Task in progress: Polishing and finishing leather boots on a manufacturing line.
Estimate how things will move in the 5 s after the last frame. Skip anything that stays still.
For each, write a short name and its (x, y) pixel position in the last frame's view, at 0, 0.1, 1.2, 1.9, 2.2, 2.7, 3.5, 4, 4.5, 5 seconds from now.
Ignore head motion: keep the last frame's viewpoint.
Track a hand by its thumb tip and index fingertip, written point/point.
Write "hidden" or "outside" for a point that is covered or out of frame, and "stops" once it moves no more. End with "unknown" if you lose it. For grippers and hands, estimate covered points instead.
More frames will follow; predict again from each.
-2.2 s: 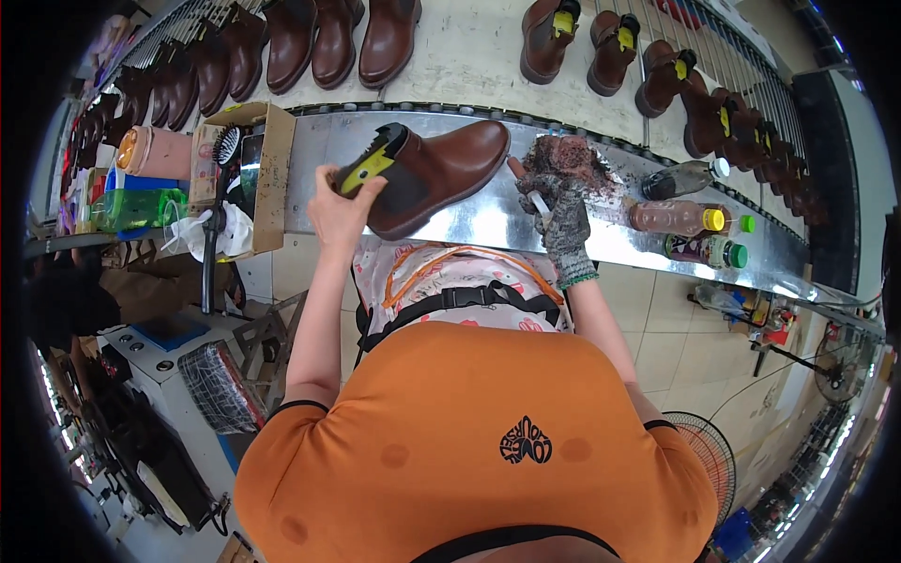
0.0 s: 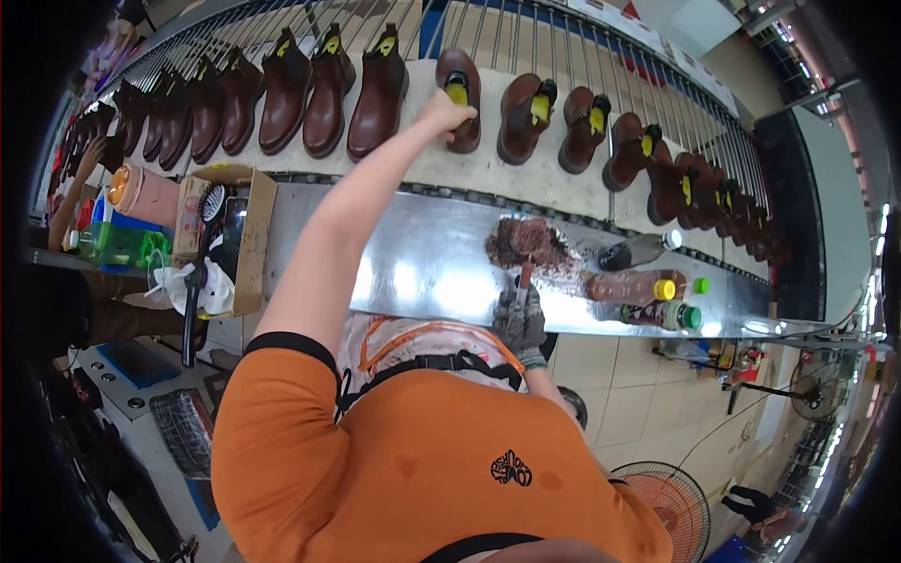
brown leather ankle boot: (458, 99) (464, 101) (480, 111) stops
brown leather ankle boot: (377, 99) (377, 99) (397, 228) (396, 245) (385, 250) (387, 254) (401, 261) (400, 262) (358, 218) (356, 211)
pen-shaped polish applicator: (525, 279) (526, 278) (525, 280) (528, 284) (535, 278) (537, 282) (488, 260) (484, 258) (424, 242) (435, 260)
left hand: (479, 103)/(452, 96) (487, 103)/(458, 92) (410, 233)/(383, 209) (422, 133)/(433, 169) (353, 171)/(389, 218) (313, 230)/(365, 248) (323, 263)/(377, 268) (317, 260)/(375, 268) (259, 164)/(309, 190) (263, 141)/(304, 155)
right hand: (528, 291)/(517, 281) (530, 291)/(518, 281) (508, 304)/(514, 283) (503, 313)/(507, 290) (509, 314)/(512, 294) (532, 310)/(535, 294) (508, 337)/(500, 291) (508, 325)/(494, 295) (449, 272)/(433, 268) (450, 277)/(440, 274)

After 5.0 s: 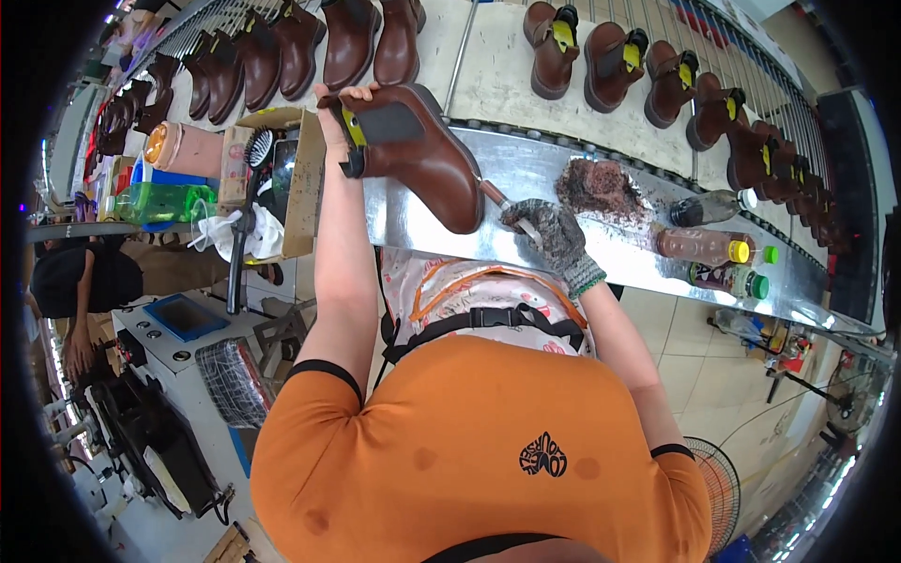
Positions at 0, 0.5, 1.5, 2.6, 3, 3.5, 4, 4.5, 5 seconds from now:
brown leather ankle boot: (417, 152) (434, 153) (451, 188) (478, 178) (475, 173) (477, 60) (508, 45) (517, 47) (517, 47)
brown leather ankle boot: (398, 42) (398, 42) (398, 42) (398, 42) (398, 42) (398, 42) (398, 42) (413, 24) (418, 98)
pen-shaped polish applicator: (504, 204) (523, 219) (538, 189) (557, 258) (556, 257) (596, 226) (596, 235) (606, 244) (599, 235)
left hand: (309, 86)/(356, 96) (338, 82)/(366, 80) (414, 202)/(376, 198) (478, 224)/(453, 206) (461, 210)/(455, 197) (475, 60)/(469, 62) (528, 29)/(484, 22) (439, 55)/(398, 39) (434, 144)/(400, 113)
right hand: (520, 223)/(509, 220) (561, 208)/(526, 224) (544, 205)/(530, 199) (574, 290)/(565, 283) (598, 288)/(566, 282) (582, 249)/(584, 233) (582, 253)/(581, 238) (591, 230)/(593, 216) (585, 230)/(587, 218)

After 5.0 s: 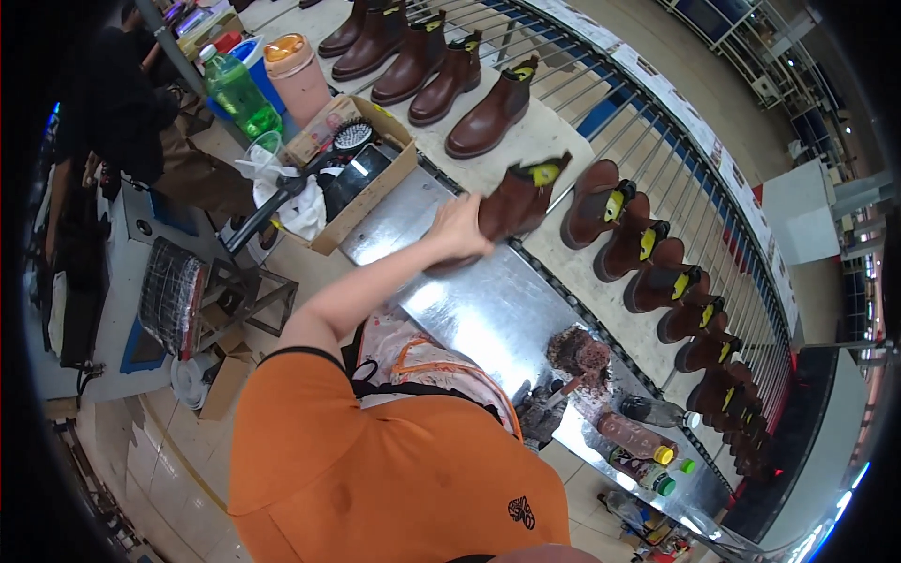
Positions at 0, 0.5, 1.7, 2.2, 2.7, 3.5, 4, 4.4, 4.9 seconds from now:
brown leather ankle boot: (510, 208) (472, 281) (518, 313) (528, 332) (532, 335) (508, 285) (482, 256) (479, 254) (492, 259)
pen-shaped polish applicator: (562, 393) (552, 412) (569, 391) (588, 375) (578, 365) (539, 320) (507, 309) (510, 336) (521, 350)
left hand: (489, 246)/(481, 201) (489, 253)/(490, 234) (485, 235)/(481, 271) (502, 288)/(493, 308) (504, 296)/(494, 312) (471, 198)/(468, 244) (433, 160)/(441, 205) (438, 147)/(447, 190) (477, 138)/(496, 162)
right hand: (553, 384)/(559, 375) (536, 392)/(549, 381) (546, 418)/(550, 408) (571, 416)/(581, 394) (553, 419)/(562, 390) (533, 366)/(525, 345) (516, 341)/(500, 332) (523, 358)/(506, 355) (559, 370)/(519, 360)

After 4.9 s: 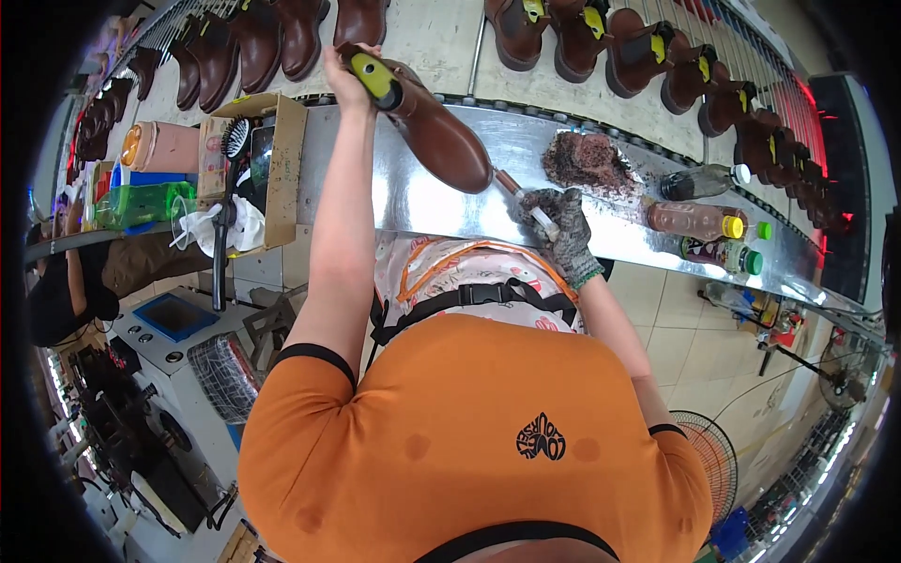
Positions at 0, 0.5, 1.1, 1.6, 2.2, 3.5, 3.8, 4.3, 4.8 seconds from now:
brown leather ankle boot: (427, 129) (424, 133) (444, 167) (480, 175) (494, 168) (443, 6) (457, 5) stops
brown leather ankle boot: (360, 23) (360, 23) (360, 23) (360, 23) (360, 23) (360, 23) (360, 23) (364, 28) (399, 134)
pen-shaped polish applicator: (518, 193) (537, 189) (537, 176) (544, 211) (566, 248) (582, 208) (585, 217) (572, 214) (576, 208)
left hand: (326, 49)/(362, 51) (354, 76)/(335, 68) (405, 177)/(354, 155) (470, 231)/(428, 188) (483, 201)/(450, 184) outside outside/(341, 0) (381, 21)/(346, 16) (414, 141)/(385, 117)
right hand: (569, 188)/(525, 204) (597, 183)/(541, 188) (543, 190)/(535, 180) (561, 219)/(541, 218) (565, 296)/(568, 273) (585, 220)/(570, 207) (572, 227)/(569, 212) (555, 228)/(562, 215) (562, 221)/(563, 207)

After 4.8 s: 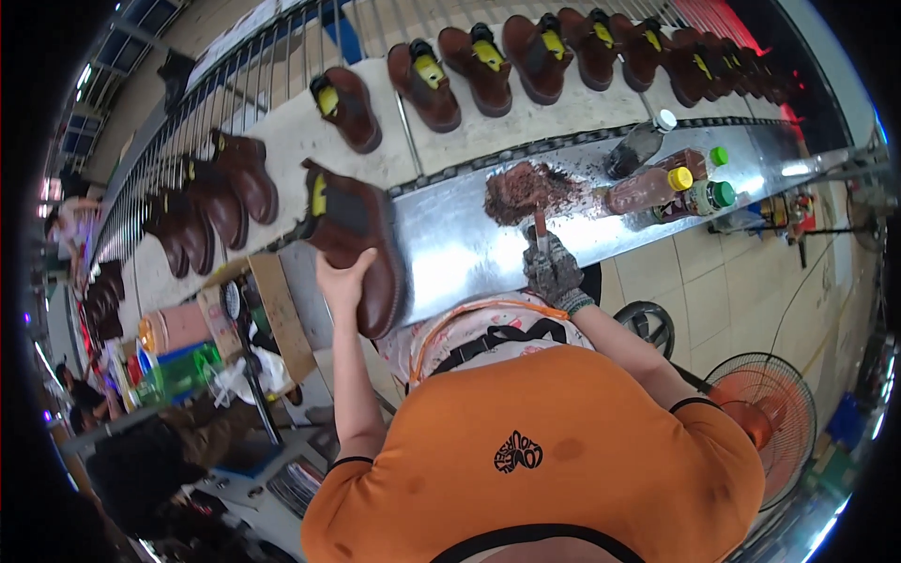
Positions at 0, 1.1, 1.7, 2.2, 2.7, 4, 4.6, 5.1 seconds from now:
brown leather ankle boot: (358, 246) (387, 261) (398, 276) (395, 280) (370, 268) (367, 239) (379, 259) (405, 267)
pen-shaped polish applicator: (541, 232) (541, 237) (483, 240) (455, 255) (427, 252) (465, 257) (474, 232) (446, 245)
left hand: (370, 249)/(338, 238) (280, 261)/(347, 267) (302, 323)/(365, 304) (303, 327)/(365, 306) (256, 289)/(320, 283) (264, 216)/(276, 208) (325, 272)/(305, 279) (405, 319)/(393, 308)
right hand: (533, 251)/(529, 237) (546, 263)/(550, 227) (526, 290)/(509, 261) (506, 318)/(480, 277) (471, 288)/(456, 278) (500, 217)/(473, 255) (487, 238)/(474, 236) (459, 249)/(450, 257)

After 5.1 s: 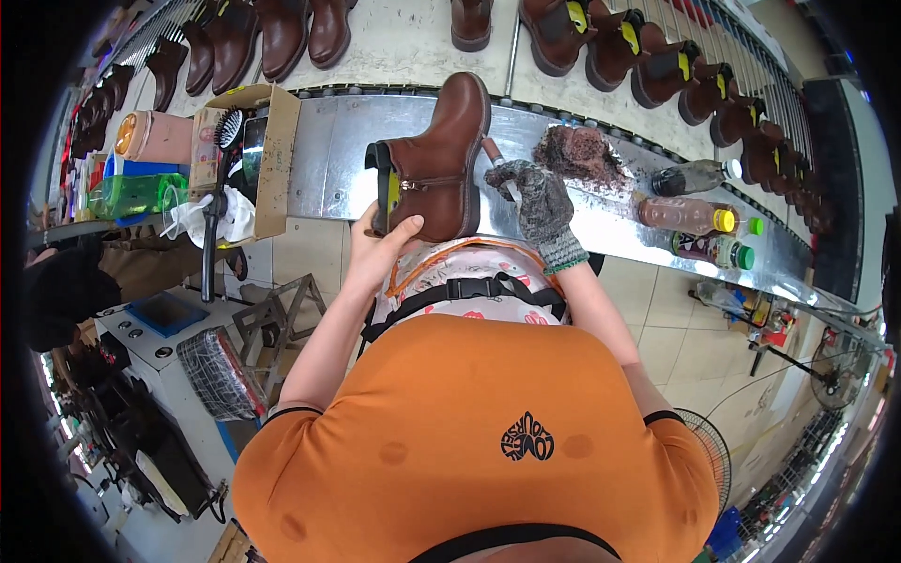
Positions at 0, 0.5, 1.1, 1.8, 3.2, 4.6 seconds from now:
brown leather ankle boot: (439, 166) (449, 161) (455, 149) (409, 41) (439, 10) (439, 10)
brown leather ankle boot: (329, 30) (329, 30) (329, 30) (329, 30) (345, 33) (427, 127)
pen-shaped polish applicator: (500, 163) (517, 202) (536, 225) (577, 196) (572, 207) (586, 191)
left hand: (419, 215)/(407, 200) (434, 211)/(431, 202) (438, 173)/(446, 168) (382, 42)/(394, 44) (366, 72)/(329, 60) (363, 58)/(393, 110)
right hand: (515, 172)/(493, 178) (536, 202)/(519, 209) (562, 262)/(538, 255) (559, 217)/(574, 193) (570, 221)/(560, 207) (574, 229)/(586, 202)

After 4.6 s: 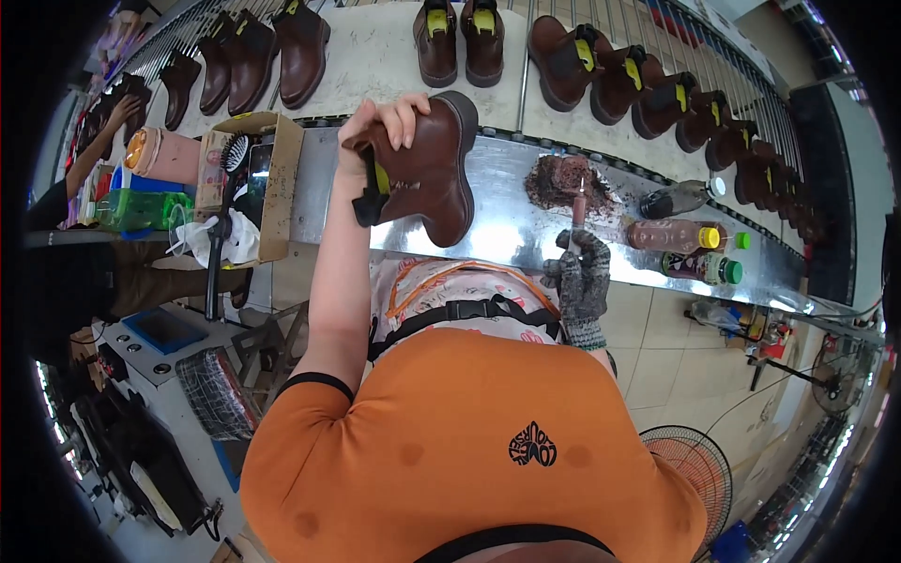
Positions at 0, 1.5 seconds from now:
brown leather ankle boot: (425, 169) (407, 160)
pen-shaped polish applicator: (579, 218) (475, 169)
left hand: (364, 94)/(392, 145) (343, 111)/(373, 154)
right hand: (568, 256)/(578, 230) (495, 218)/(479, 206)

